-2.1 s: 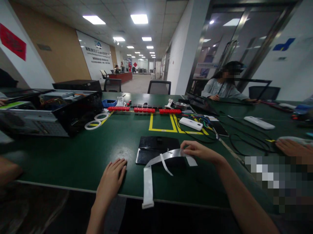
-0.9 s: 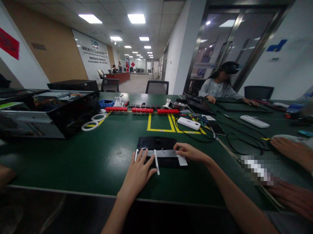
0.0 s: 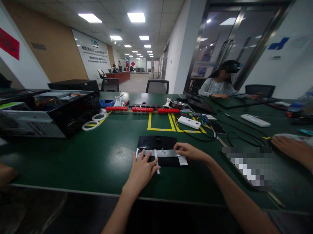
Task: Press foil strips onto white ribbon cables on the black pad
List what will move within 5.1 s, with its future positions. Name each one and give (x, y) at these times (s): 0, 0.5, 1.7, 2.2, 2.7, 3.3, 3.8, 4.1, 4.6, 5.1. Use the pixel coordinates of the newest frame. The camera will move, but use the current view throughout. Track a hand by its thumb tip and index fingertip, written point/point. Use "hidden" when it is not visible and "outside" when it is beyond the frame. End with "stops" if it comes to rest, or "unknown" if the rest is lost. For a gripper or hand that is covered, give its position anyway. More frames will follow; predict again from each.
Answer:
white ribbon cable with silver foil: (158, 153) (158, 153) (185, 109) (209, 117) (179, 118) (159, 150) (159, 153) stops
left hand: (158, 167)/(158, 160) (123, 162)/(125, 156) (122, 165)/(123, 159) (122, 165)/(123, 159) (122, 165)/(123, 160) (122, 165)/(123, 160) (127, 163)/(128, 157) (153, 167)/(155, 157) (159, 169)/(161, 159) (160, 166)/(161, 160)
right hand: (175, 152)/(175, 152) (175, 152)/(175, 152) (204, 127)/(207, 126) (223, 129)/(224, 128) (197, 130)/(196, 128) (180, 150)/(180, 149) (177, 152)/(177, 152) stops

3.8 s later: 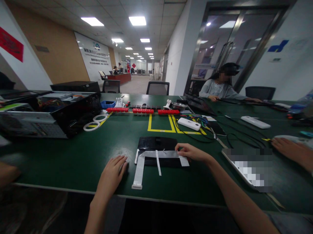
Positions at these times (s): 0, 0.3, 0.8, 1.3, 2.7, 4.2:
white ribbon cable with silver foil: (158, 154) (159, 154) (160, 155) (160, 155) (166, 127) (185, 120)
left hand: (127, 164)/(128, 158) (153, 167)/(155, 158) (159, 169)/(161, 160) (160, 166)/(161, 161) (127, 167)/(129, 160) (127, 167)/(129, 160)
right hand: (177, 153)/(177, 153) (177, 154)/(177, 153) (177, 155)/(177, 154) (176, 155)/(176, 154) (189, 136)/(189, 134) (198, 132)/(196, 129)

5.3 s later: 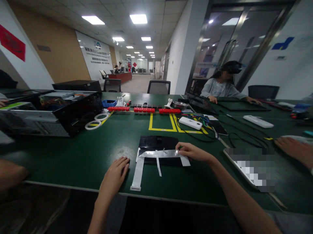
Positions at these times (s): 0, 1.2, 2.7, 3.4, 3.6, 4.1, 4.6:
white ribbon cable with silver foil: (158, 153) (160, 155) (160, 155) (186, 117) (202, 118) (199, 121) (185, 119)
left hand: (129, 165)/(131, 159) (159, 168)/(161, 157) (132, 165)/(133, 159) stops
right hand: (178, 152)/(178, 152) (178, 154)/(178, 153) (178, 154)/(178, 153) (201, 128)/(203, 127) (209, 127)/(212, 127) (209, 129)/(212, 130) (199, 129)/(199, 127)

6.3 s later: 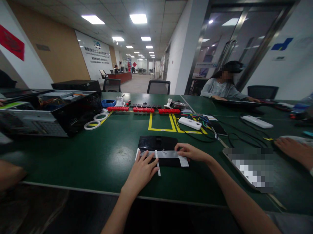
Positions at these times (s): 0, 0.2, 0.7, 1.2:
left hand: (158, 168)/(159, 159) (157, 167)/(160, 160) (161, 163)/(160, 162) (133, 161)/(136, 154)

